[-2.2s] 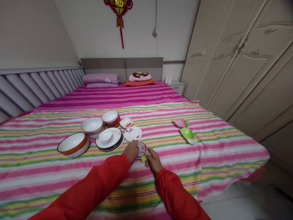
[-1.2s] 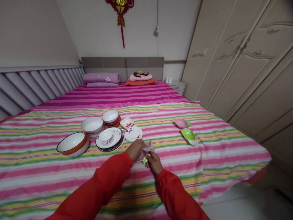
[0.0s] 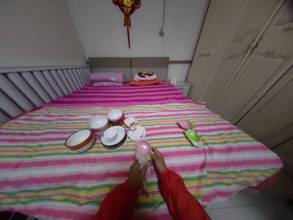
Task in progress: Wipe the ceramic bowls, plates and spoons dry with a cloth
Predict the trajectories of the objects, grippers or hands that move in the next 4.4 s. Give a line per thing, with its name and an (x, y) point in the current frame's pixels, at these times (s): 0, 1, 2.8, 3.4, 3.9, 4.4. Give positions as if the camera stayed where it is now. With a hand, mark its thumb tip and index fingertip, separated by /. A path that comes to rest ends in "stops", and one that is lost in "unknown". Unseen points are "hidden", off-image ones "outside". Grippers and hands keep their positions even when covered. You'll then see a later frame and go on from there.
pale pink cloth: (143, 163) (129, 152) (152, 158) (151, 144) (143, 154) (152, 149)
pink bowl with green leaf handle: (143, 149) (146, 146) hidden (151, 148) (150, 147) (151, 152)
left hand: (144, 162)/(144, 162) (133, 148)/(133, 147) (156, 165)/(155, 151) (149, 147)/(152, 136) (145, 154)/(145, 148) (147, 158)/(151, 145)

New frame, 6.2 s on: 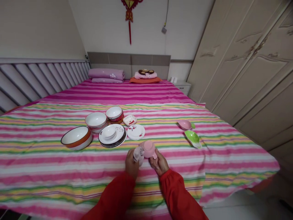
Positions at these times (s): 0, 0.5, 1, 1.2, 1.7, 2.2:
pale pink cloth: (138, 155) (143, 149) (150, 157) (133, 153) (131, 153) (130, 152)
pink bowl with green leaf handle: (149, 149) (148, 150) (147, 147) (146, 146) (139, 151) (139, 151)
left hand: (138, 155)/(140, 149) (143, 150)/(148, 143) (149, 159)/(154, 154) (136, 147)/(136, 143) (137, 150)/(135, 147) (133, 149)/(131, 148)
right hand: (156, 147)/(152, 158) (155, 148)/(152, 162) (153, 150)/(150, 154) (153, 150)/(148, 157) (142, 160)/(141, 156) (144, 158)/(147, 158)

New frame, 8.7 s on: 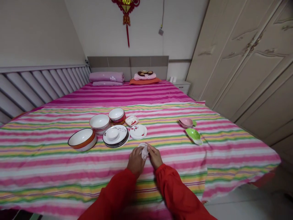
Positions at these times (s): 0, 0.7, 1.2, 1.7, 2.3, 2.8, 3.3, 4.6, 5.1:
pale pink cloth: (144, 152) (144, 152) (145, 149) (142, 145) (130, 151) (130, 150) (130, 153) stops
left hand: (144, 156)/(146, 148) (141, 157)/(146, 153) (145, 156)/(148, 152) (143, 146)/(144, 145) (141, 147)/(143, 147) (138, 147)/(141, 148) (141, 148)/(143, 147) (141, 149)/(143, 150) (138, 152)/(141, 146)
right hand: (147, 147)/(145, 143) (147, 147)/(145, 143) (148, 147)/(146, 143) (146, 148)/(148, 147) (147, 147)/(146, 151) (146, 148)/(146, 148) (147, 147)/(149, 149) (148, 148)/(149, 144) (152, 145)/(151, 147)

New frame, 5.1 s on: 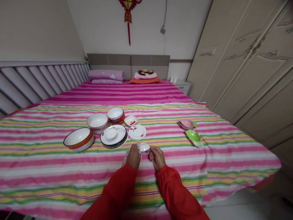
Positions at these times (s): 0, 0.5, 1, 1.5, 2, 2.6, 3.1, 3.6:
pale pink cloth: (129, 153) (138, 153) (134, 154) (132, 157) (131, 156) (132, 155) (130, 155) (138, 159)
left hand: (137, 153)/(140, 147) (137, 154)/(138, 143) (150, 150)/(153, 140) (147, 154)/(147, 142) (144, 152)/(149, 144) (150, 149)/(153, 143) (148, 149)/(145, 144) (141, 148)/(138, 153)
right hand: (151, 146)/(150, 148) (151, 147)/(150, 148) (149, 150)/(148, 150) (151, 148)/(150, 147) (151, 149)/(150, 147) (149, 151)/(150, 150) (146, 151)/(145, 151) (142, 153)/(139, 151)

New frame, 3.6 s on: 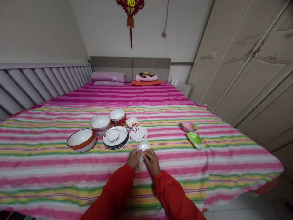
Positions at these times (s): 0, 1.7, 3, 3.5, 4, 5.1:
pale pink cloth: (140, 161) (142, 153) hidden (139, 156) (135, 153) (138, 150)
small white dish: (145, 147) (194, 137) stops
small white dish: (113, 134) (113, 134) (112, 135) (133, 129) (146, 148) (147, 149)
right hand: (144, 154)/(141, 153) (198, 134)/(200, 134) (116, 133)/(118, 134) (136, 130)/(135, 132) (148, 147)/(149, 146) (150, 148)/(147, 144)

